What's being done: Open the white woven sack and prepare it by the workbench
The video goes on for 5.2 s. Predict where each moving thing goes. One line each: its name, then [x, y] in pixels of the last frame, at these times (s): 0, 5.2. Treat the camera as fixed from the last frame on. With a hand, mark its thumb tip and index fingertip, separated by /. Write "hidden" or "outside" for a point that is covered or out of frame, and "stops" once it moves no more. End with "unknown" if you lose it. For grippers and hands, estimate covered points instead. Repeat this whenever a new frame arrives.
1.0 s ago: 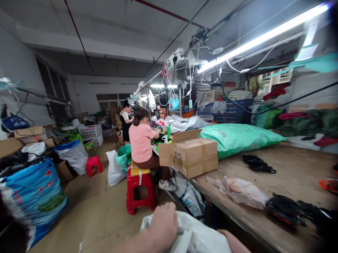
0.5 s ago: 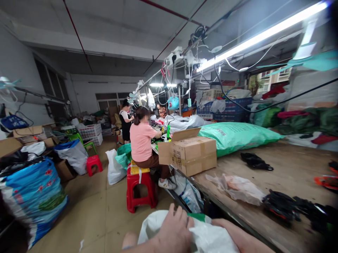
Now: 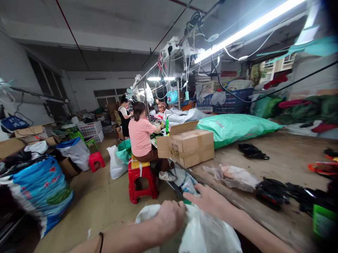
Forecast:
left hand: [179, 215]/[180, 211] [174, 224]/[176, 221]
right hand: [186, 194]/[195, 196] [214, 202]/[217, 190]

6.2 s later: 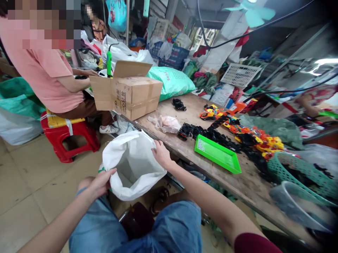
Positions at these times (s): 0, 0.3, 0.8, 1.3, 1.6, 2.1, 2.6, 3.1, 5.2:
white woven sack: [133, 166] [133, 167] [133, 172] [137, 174] [143, 175] [141, 177] [138, 176] [141, 176] [151, 161]
left hand: [119, 172]/[120, 170] [117, 173]/[119, 170] [119, 178]/[110, 185] [118, 174]/[115, 179] [122, 174]/[121, 178] [122, 183]/[120, 187] [116, 182]/[115, 180] [118, 184]/[115, 186] unknown
right hand: [153, 150]/[154, 142] [156, 160]/[158, 148] [164, 159]/[162, 158] unknown

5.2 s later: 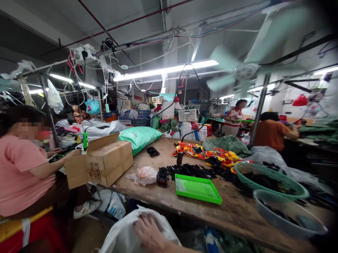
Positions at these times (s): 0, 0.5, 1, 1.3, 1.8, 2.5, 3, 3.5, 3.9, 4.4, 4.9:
white woven sack: [138, 235] [138, 237] outside outside outside outside [125, 246] [125, 238] [125, 235] [127, 246] [127, 241]
pinkish translucent plastic bag: [144, 176] [144, 176] [144, 176] [144, 176] [144, 176] [144, 176] [144, 176] [143, 178] [142, 175] [139, 190] [143, 189]
right hand: [137, 244]/[132, 225] [140, 233]/[135, 218] [142, 229]/[135, 215] [137, 226]/[131, 211] [135, 218]/[128, 203] [138, 211]/[130, 200] [137, 199]/[133, 197] [149, 185]/[142, 169] [143, 183]/[141, 166] [139, 200]/[140, 178] [141, 202]/[141, 178]

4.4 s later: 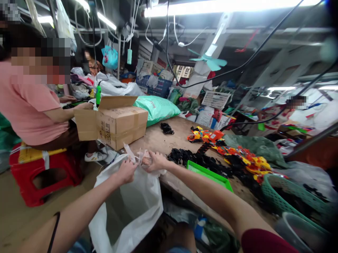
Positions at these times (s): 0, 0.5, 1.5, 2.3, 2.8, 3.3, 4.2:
white woven sack: [127, 205] [128, 204] [114, 224] [109, 227] outside outside outside
pinkish translucent plastic bag: [147, 162] [151, 162] [154, 160] stops
left hand: [133, 173]/[138, 163] [125, 223]/[120, 222] outside [66, 252]/[63, 237] unknown
right hand: [145, 172]/[149, 150] [146, 173]/[150, 150] [151, 165]/[154, 148] [147, 203]/[144, 191] [147, 223]/[141, 234] outside outside

